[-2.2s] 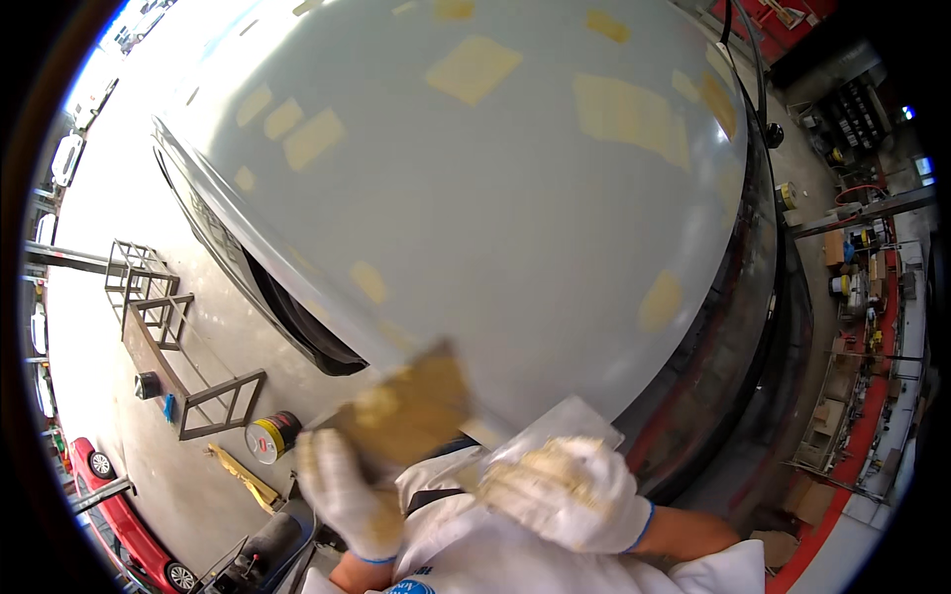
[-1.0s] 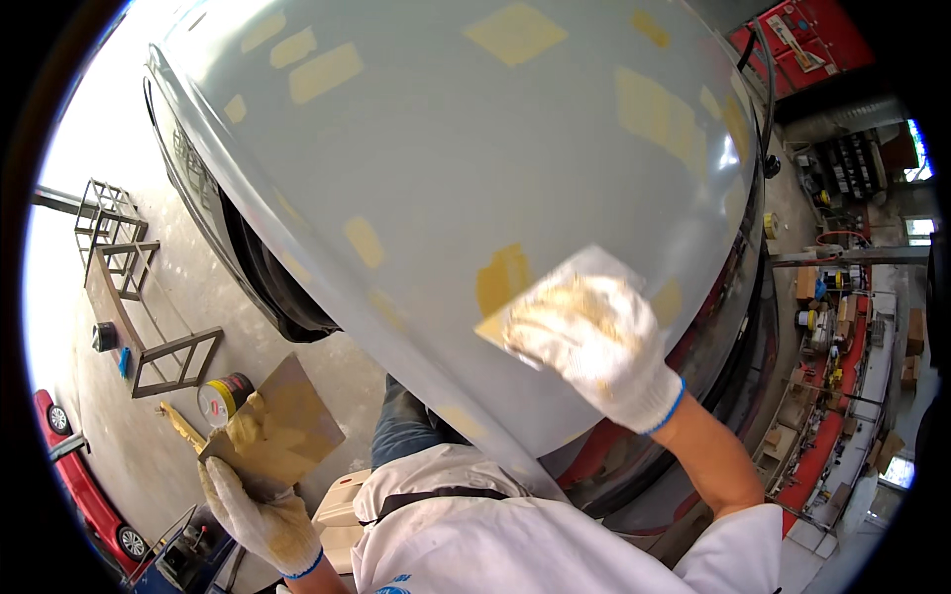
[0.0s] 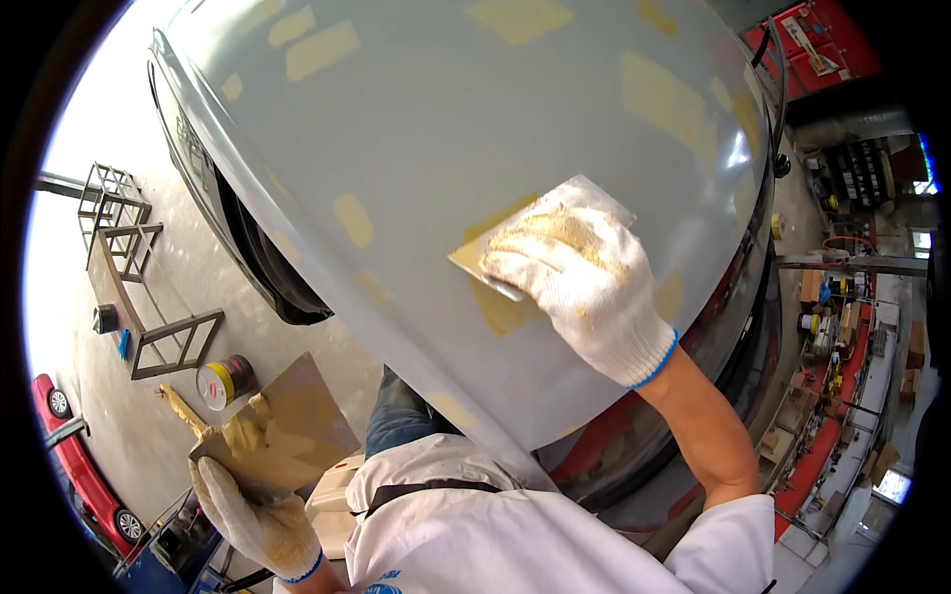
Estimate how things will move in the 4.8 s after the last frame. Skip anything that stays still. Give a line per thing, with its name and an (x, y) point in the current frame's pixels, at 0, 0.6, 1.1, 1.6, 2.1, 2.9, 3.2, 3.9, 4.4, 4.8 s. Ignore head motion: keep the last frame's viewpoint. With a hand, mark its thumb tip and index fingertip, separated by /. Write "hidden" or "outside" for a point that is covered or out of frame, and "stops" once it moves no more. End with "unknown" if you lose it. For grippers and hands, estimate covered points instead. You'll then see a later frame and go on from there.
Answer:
metal plate with a lump of yellow putty: (279, 429) (324, 444) (302, 425) (274, 430) (363, 406) (489, 297) (488, 270) (255, 298) (239, 301) (218, 295)
metal putty spreader with yellow-tipped corner: (541, 241) (622, 343) (615, 282) (616, 260) (657, 314) (610, 333) (563, 311) (565, 189) (558, 156) (573, 194)
left hand: (206, 469)/(201, 443) (234, 453)/(240, 416) (217, 429)/(230, 404) (193, 438)/(192, 402) (275, 420)/(296, 395) (403, 308)/(421, 291) (400, 297)/(421, 274) (224, 343)/(184, 332) (215, 338)/(157, 333) (195, 337)/(142, 330)
right hand: (534, 280)/(515, 264) (619, 379)/(616, 361) (622, 306)/(591, 289) (604, 305)/(591, 295) (641, 347)/(639, 334) (570, 407)/(552, 371) (513, 378)/(491, 335) (543, 232)/(522, 190) (547, 192)/(528, 158) (555, 232)/(535, 198)

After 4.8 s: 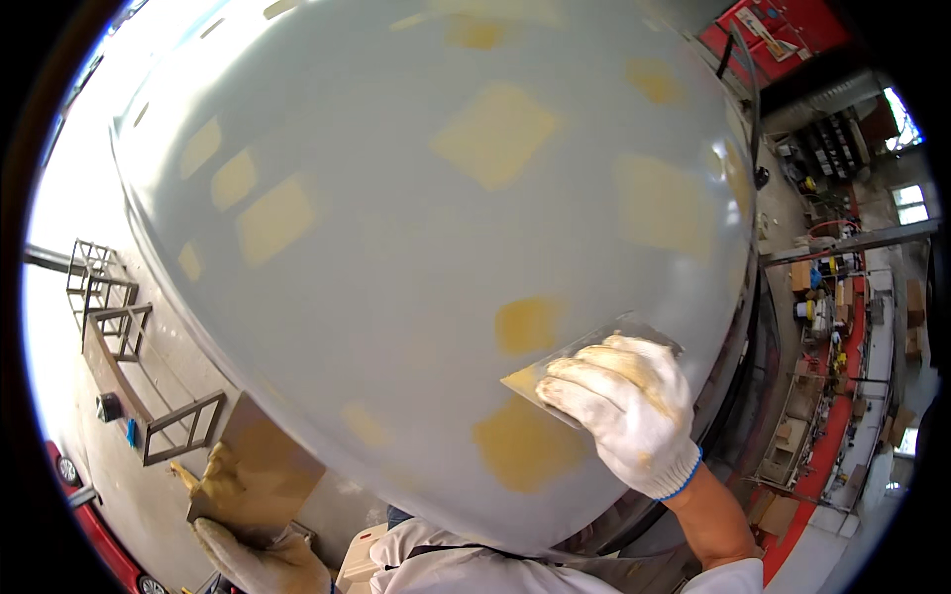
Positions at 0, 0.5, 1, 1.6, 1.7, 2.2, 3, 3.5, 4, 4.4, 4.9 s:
metal plate with a lump of yellow putty: (254, 472) (269, 473) (270, 508) (252, 552) (256, 565) outside (358, 590) (418, 579) (437, 564) (425, 573) outside
metal putty spreader with yellow-tipped corner: (591, 370) (731, 416) (726, 431) (719, 463) (714, 470) (682, 485) (707, 457) (701, 457) (701, 461) (706, 460) (715, 458)
left hand: (249, 518)/(192, 514) (253, 509)/(196, 498) (277, 540)/(205, 516) (295, 589)/(215, 556) outside/(227, 562) outside outside outside/(386, 578) outside/(408, 562) outside/(389, 579) outside/(393, 593)
right hand: (575, 404)/(557, 387) (729, 432)/(737, 417) (723, 445)/(734, 432) (715, 476)/(728, 463) (708, 484)/(721, 472) (664, 511)/(668, 506) (690, 483)/(694, 478) (683, 481)/(689, 475) (678, 482)/(689, 479) (679, 478)/(695, 476) (700, 477)/(702, 476)

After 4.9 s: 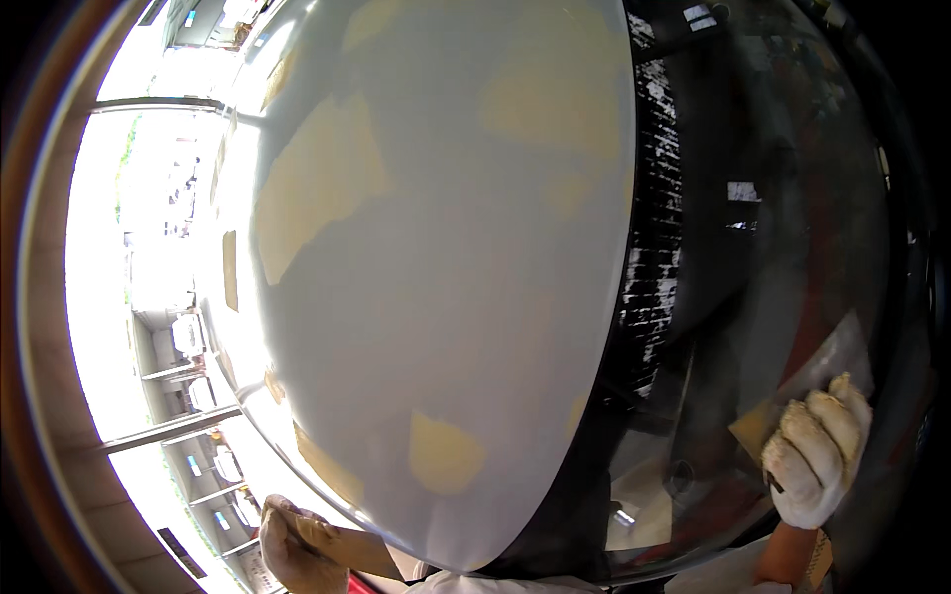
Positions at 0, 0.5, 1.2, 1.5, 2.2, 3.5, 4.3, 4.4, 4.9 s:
metal plate with a lump of yellow putty: (334, 542) (395, 551) (428, 522) (437, 505) (453, 416) (351, 463) (309, 483) stops
metal putty spreader with yellow-tipped corner: (805, 398) hidden hidden hidden (686, 377) (511, 406) (221, 322) stops
left hand: (268, 510)/(281, 503) (315, 512)/(334, 510) (346, 503)/(369, 490) (351, 488)/(374, 482) (372, 433)/(400, 402) (315, 468)/(322, 451) (289, 486)/(297, 479) (287, 486)/(297, 479) (291, 480)/(304, 474)
right hand: (772, 441)/(779, 439) (814, 449)/(811, 443) (813, 423)/(805, 405) (815, 400)/(804, 383) (637, 458)/(602, 462) (545, 425)/(487, 413) (224, 319)/(218, 324) stops

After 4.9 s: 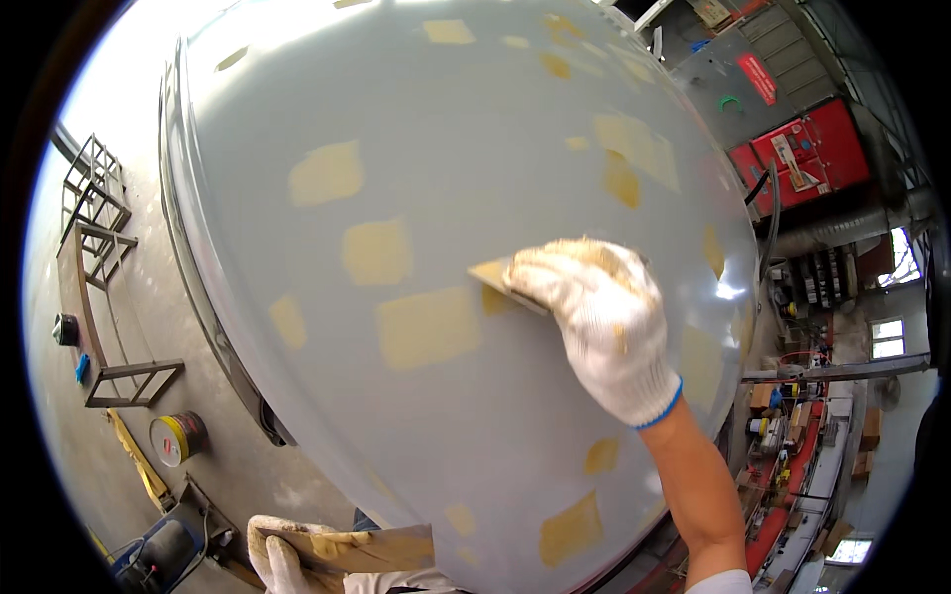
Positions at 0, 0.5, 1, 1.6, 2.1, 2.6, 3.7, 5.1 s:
metal plate with a lump of yellow putty: (357, 549) (355, 543) (351, 546) (355, 542) (444, 505) (352, 506) (389, 502) (408, 440)
metal putty spreader with yellow-tipped corner: (532, 282) (544, 301) (538, 285) (598, 349) (604, 476) (585, 232) (683, 365) (628, 362)
left hand: (268, 536)/(288, 524) (266, 534)/(288, 521) (252, 538)/(247, 510) (249, 529)/(241, 496) (348, 488)/(365, 473) (230, 491)/(223, 450) (273, 455)/(283, 449) (294, 447)/(313, 425)
right hand: (554, 297)/(526, 286) (566, 313)/(540, 299) (564, 297)/(546, 282) (590, 388)/(577, 366) (620, 488)/(595, 480) (601, 245)/(581, 232) (683, 392)/(682, 375) (631, 387)/(624, 368)

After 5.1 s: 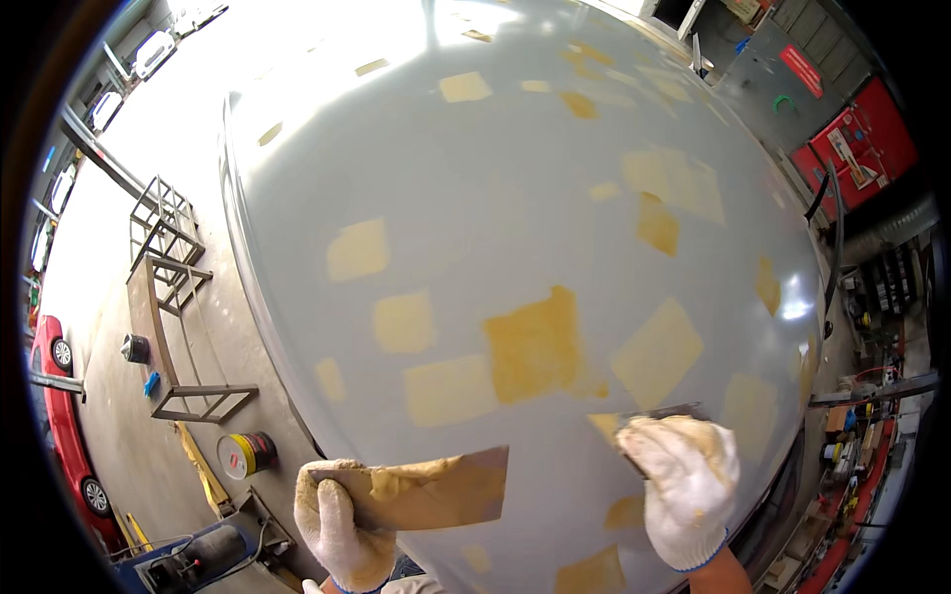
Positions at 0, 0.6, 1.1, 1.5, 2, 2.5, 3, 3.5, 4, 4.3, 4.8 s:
metal plate with a lump of yellow putty: (419, 492) (461, 443) (471, 436) (440, 486) (326, 530) (290, 548) (301, 534) (255, 527) (253, 536) (242, 557) (245, 552)
metal putty spreader with yellow-tipped corner: (646, 434) (607, 465) (529, 492) (670, 468) (629, 310) (722, 309) (791, 345) (382, 115) (273, 148) (249, 188) (250, 206)
left hand: (320, 487)/(338, 472) (377, 457)/(401, 433) (389, 460)/(414, 434) (347, 487)/(371, 472) (252, 523)/(265, 508) (228, 529)/(236, 511) (240, 503)/(248, 485) (215, 511)/(224, 500) (209, 534)/(215, 518) (209, 549)/(213, 535) (212, 545)/(217, 531)
right hand: (649, 457)/(638, 441) (581, 514)/(559, 502) (512, 542)/(477, 523) (679, 479)/(671, 464) (663, 328)/(638, 261) (760, 316)/(752, 255) (816, 346)/(814, 301) (395, 113)/(381, 111) (294, 145)/(279, 159) (270, 178)/(255, 187) (273, 208)/(258, 209)

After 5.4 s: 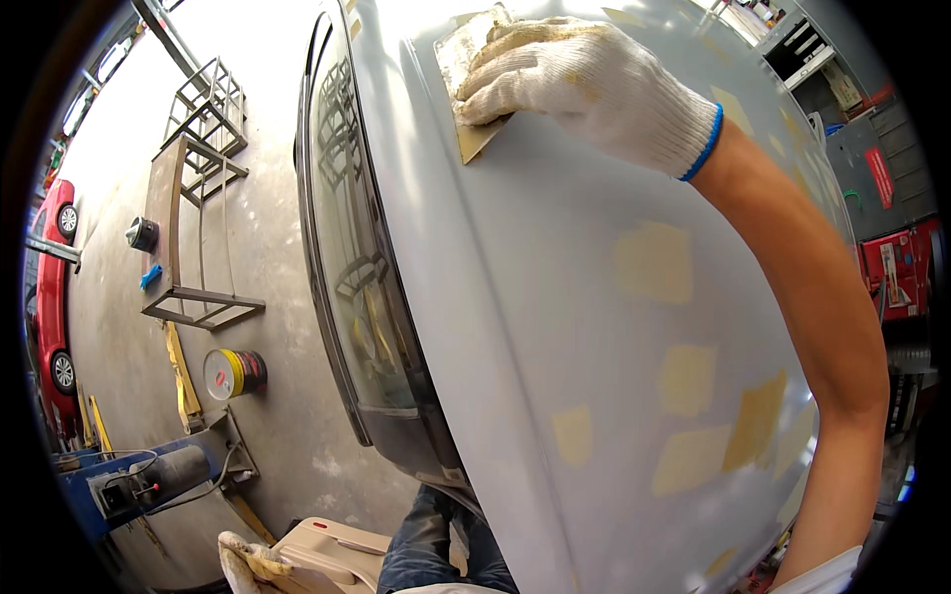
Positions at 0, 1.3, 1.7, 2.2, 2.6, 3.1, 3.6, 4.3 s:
metal plate with a lump of yellow putty: (275, 572) (382, 447) (578, 591) (731, 580) (761, 557) (764, 548) (757, 554) outside
metal putty spreader with yellow-tipped corner: (478, 83) (827, 363) (800, 545) (771, 567) (778, 561) (769, 564) (753, 573) outside
left hand: (228, 558)/(242, 544) (227, 463)/(265, 422) outside/(490, 562) (685, 581)/(696, 558) (728, 543)/(738, 531) (744, 529)/(744, 519) (749, 531)/(746, 517) outside/(715, 590)
right hand: (517, 110)/(479, 104) (885, 317)/(864, 266) (829, 524)/(836, 491) (790, 547)/(784, 541) (789, 556)/(780, 551) (782, 555)/(773, 548) (778, 555)/(770, 544) outside/(756, 590)

